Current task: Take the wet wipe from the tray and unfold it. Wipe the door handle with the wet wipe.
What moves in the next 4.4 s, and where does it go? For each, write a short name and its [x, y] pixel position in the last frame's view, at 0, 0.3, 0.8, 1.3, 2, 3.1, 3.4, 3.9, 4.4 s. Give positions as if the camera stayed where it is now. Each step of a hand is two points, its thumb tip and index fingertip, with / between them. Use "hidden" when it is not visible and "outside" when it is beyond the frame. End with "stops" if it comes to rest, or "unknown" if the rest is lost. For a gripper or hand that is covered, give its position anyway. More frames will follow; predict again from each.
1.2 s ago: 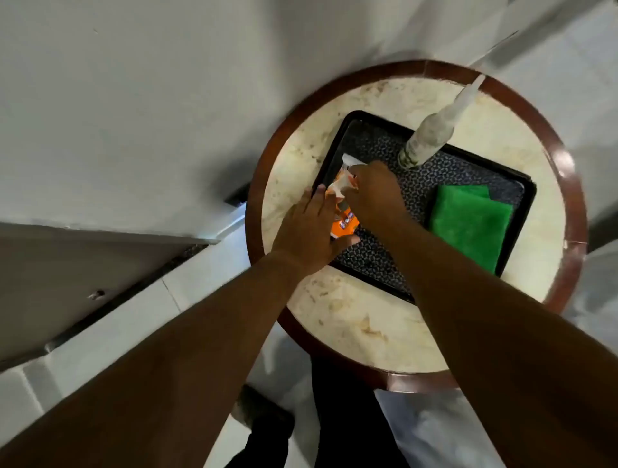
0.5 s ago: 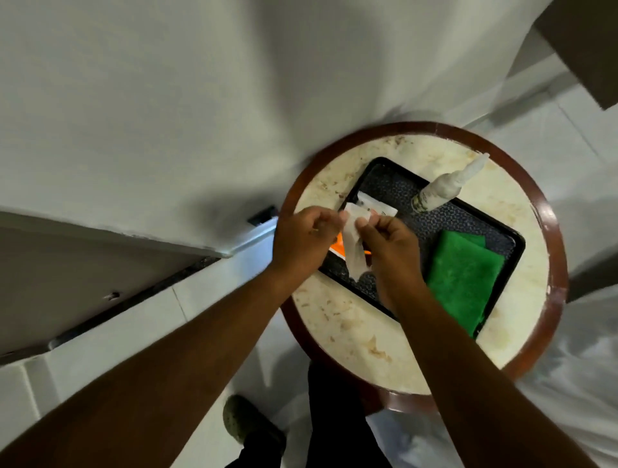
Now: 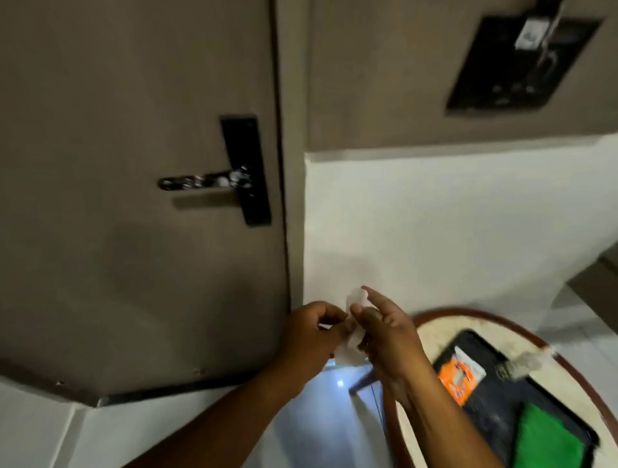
white wet wipe: [352, 328] [235, 286] [151, 231] [206, 183] [225, 180] [262, 183] [228, 168] [196, 174] [208, 185]
left hand: [354, 324]/[349, 326] [198, 265]/[200, 272] [138, 195]/[136, 202] [154, 175]/[168, 163] [154, 61]/[147, 12] [174, 40]/outside [175, 41]/outside [174, 44]/outside [177, 43]/outside
right hand: [353, 304]/[356, 289] [258, 269]/[251, 265] [158, 223]/[183, 201] [243, 149]/[247, 139] [172, 222]/[155, 186] [259, 232]/[244, 194] [180, 219]/[168, 180] [165, 198]/[166, 163] [181, 199]/[191, 193]

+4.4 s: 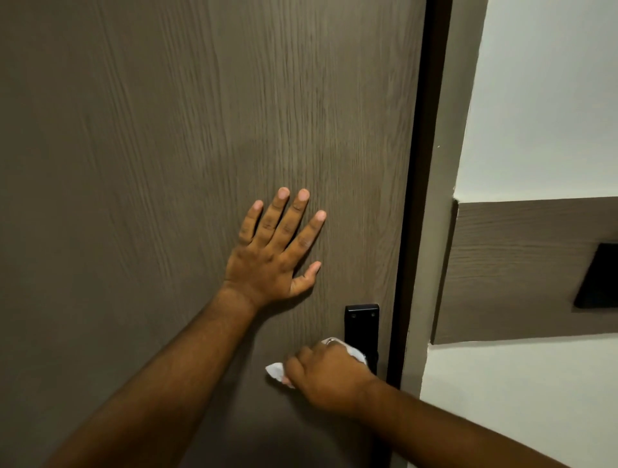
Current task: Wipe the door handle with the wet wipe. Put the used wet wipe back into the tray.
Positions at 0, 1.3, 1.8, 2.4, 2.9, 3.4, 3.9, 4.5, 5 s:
white wet wipe: [319, 362] [384, 363] [339, 361] [331, 354] [308, 369] [372, 348] [264, 367] [319, 451] outside
left hand: [319, 256]/[316, 208] [318, 255]/[314, 207] [317, 256]/[314, 206] [318, 257]/[315, 207] [317, 257]/[316, 208] [316, 256]/[313, 206] [318, 258]/[314, 209] [306, 428]/[323, 427] outside/[319, 456]
right hand: [295, 380]/[301, 369] [398, 383]/[368, 348] [349, 413]/[330, 361] [328, 390]/[319, 356] [317, 376]/[311, 365] [382, 384]/[363, 363] [268, 384]/[262, 381] [327, 409]/[330, 397] [345, 467]/[360, 433]

